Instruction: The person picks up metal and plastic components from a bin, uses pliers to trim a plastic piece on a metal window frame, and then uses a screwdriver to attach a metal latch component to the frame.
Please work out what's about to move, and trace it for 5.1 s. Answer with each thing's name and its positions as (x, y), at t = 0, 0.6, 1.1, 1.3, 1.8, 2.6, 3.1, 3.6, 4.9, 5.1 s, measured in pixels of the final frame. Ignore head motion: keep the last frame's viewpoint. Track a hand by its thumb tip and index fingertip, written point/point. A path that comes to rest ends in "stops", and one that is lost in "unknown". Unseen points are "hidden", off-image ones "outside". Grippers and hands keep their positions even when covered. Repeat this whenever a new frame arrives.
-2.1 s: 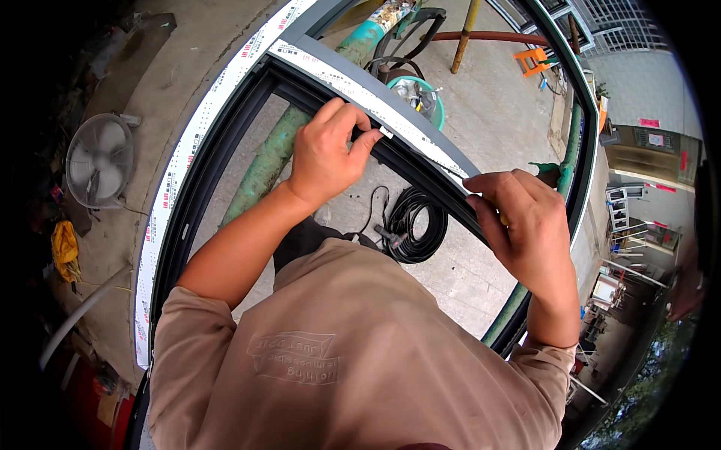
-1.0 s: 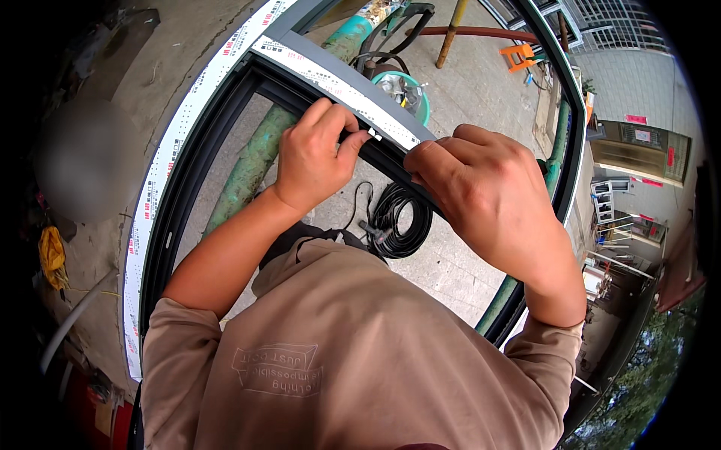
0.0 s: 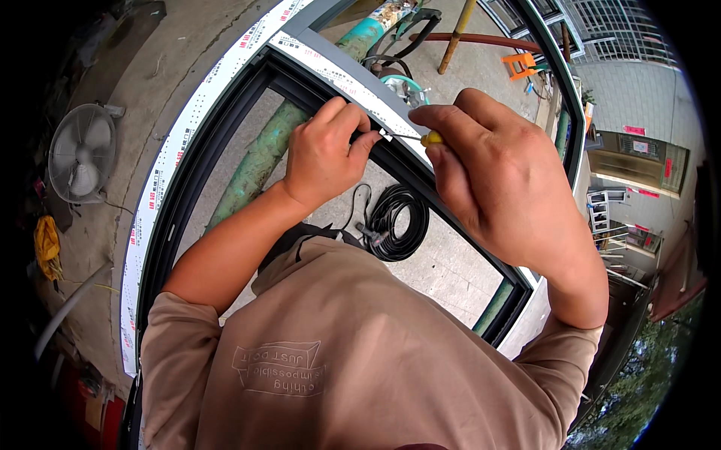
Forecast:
yellow T-handle hex screwdriver: (430, 139) (430, 147) (434, 139) (436, 136) hidden hidden (445, 131) (436, 146) (445, 139) (440, 123)
right hand: (449, 152)/(427, 124) (436, 182)/(417, 127) (425, 131)/(439, 119) (442, 153)/(453, 133) (447, 136)/(451, 123) (449, 143)/(465, 129) (459, 162)/(480, 149) (456, 171)/(459, 146) (453, 170)/(495, 167) (441, 154)/(467, 143)

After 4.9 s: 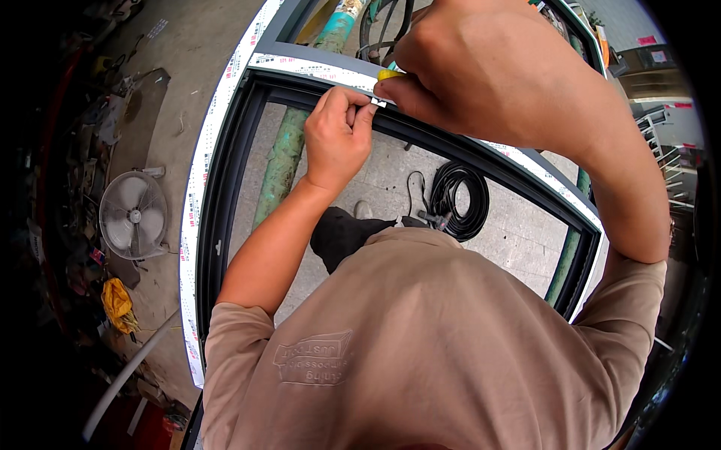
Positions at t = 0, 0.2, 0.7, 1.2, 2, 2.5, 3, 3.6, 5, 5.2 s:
yellow T-handle hex screwdriver: (389, 77) (372, 64) (393, 89) (361, 52) (366, 61) (366, 79) (370, 91) (392, 86) (367, 65) (355, 97)
right hand: (409, 100)/(457, 82) (385, 90)/(413, 71) (415, 132)/(417, 86) (369, 63)/(384, 47) (380, 84)/(440, 81) (389, 100)/(409, 78) (397, 104)/(409, 87) (400, 111)/(402, 79) (409, 82)/(418, 49) (405, 95)/(403, 68)

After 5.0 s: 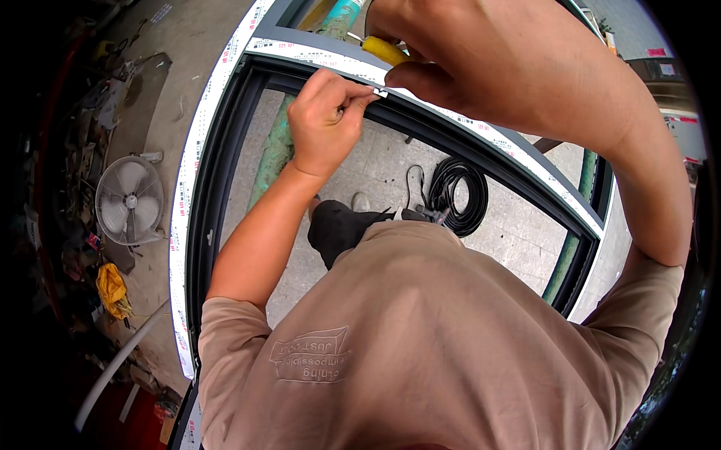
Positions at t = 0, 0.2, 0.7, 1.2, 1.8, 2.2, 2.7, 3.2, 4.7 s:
yellow T-handle hex screwdriver: (385, 52) (369, 84) (401, 73) (403, 69) (405, 65) (428, 89) (399, 78) (405, 70) (387, 47)
left hand: (369, 94)/(363, 94) (366, 92)/(363, 91) (364, 96)/(360, 91) (370, 91)/(368, 90) (369, 92)/(364, 93) (373, 93)/(366, 80) (372, 91)/(352, 65) (370, 95)/(359, 64) (372, 95)/(358, 63)
right hand: (429, 74)/(441, 41) (424, 87)/(424, 59) (418, 105)/(458, 72) (431, 92)/(429, 67) (438, 87)/(441, 68) (453, 120)/(442, 73) (379, 45)/(447, 59) (419, 80)/(383, 33) (387, 67)/(439, 48)

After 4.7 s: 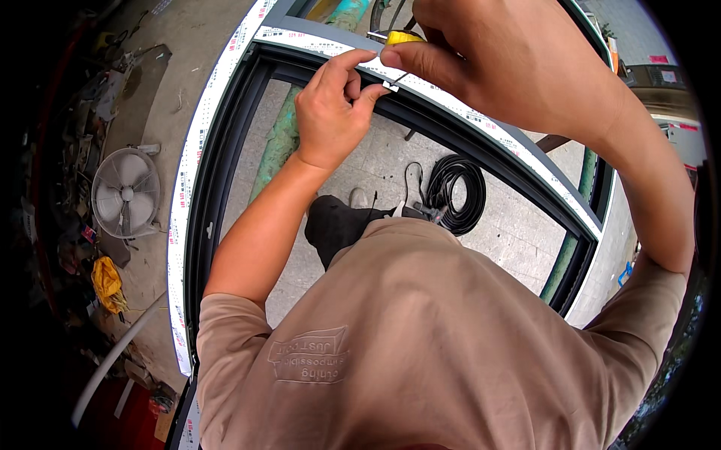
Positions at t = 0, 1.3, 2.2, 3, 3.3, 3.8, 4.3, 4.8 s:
yellow T-handle hex screwdriver: (403, 40) (389, 45) (408, 50) (529, 71) (558, 106) (560, 145) (479, 148) (518, 223)
small silver metal latch piece: hidden hidden hidden hidden hidden (314, 89) (383, 104) (526, 188)
left hand: (379, 89)/(367, 57) (382, 88)/(372, 57) (383, 87)/(378, 64) (375, 100)/(371, 65) (367, 99)/(365, 67) (275, 46)/(323, 32) (333, 45)/(393, 38) (526, 130)/(545, 141)
right hand: (403, 60)/(455, 44) (407, 76)/(439, 55) (401, 64)/(420, 60) (507, 62)/(506, 77) (536, 95)/(532, 110) (525, 139)/(537, 148) (446, 160)/(453, 125) (499, 204)/(516, 181)

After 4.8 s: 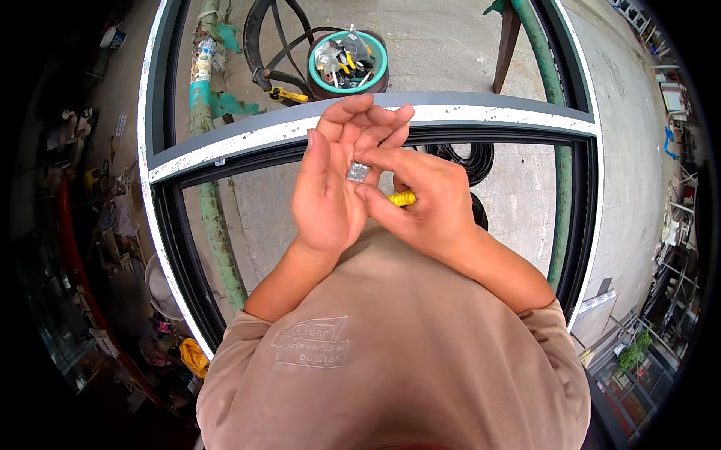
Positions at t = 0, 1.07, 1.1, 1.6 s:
yellow T-handle hex screwdriver: (402, 199) (529, 199) (531, 200) (545, 202)
small silver metal latch piece: (357, 172) (503, 172) (506, 173) (528, 174)
left hand: (301, 126)/(368, 97) (493, 166)/(500, 161) (495, 167)/(502, 163) (522, 171)/(526, 165)
right hand: (369, 191)/(368, 160) (507, 189)/(513, 161) (508, 189)/(515, 161) (527, 188)/(539, 174)

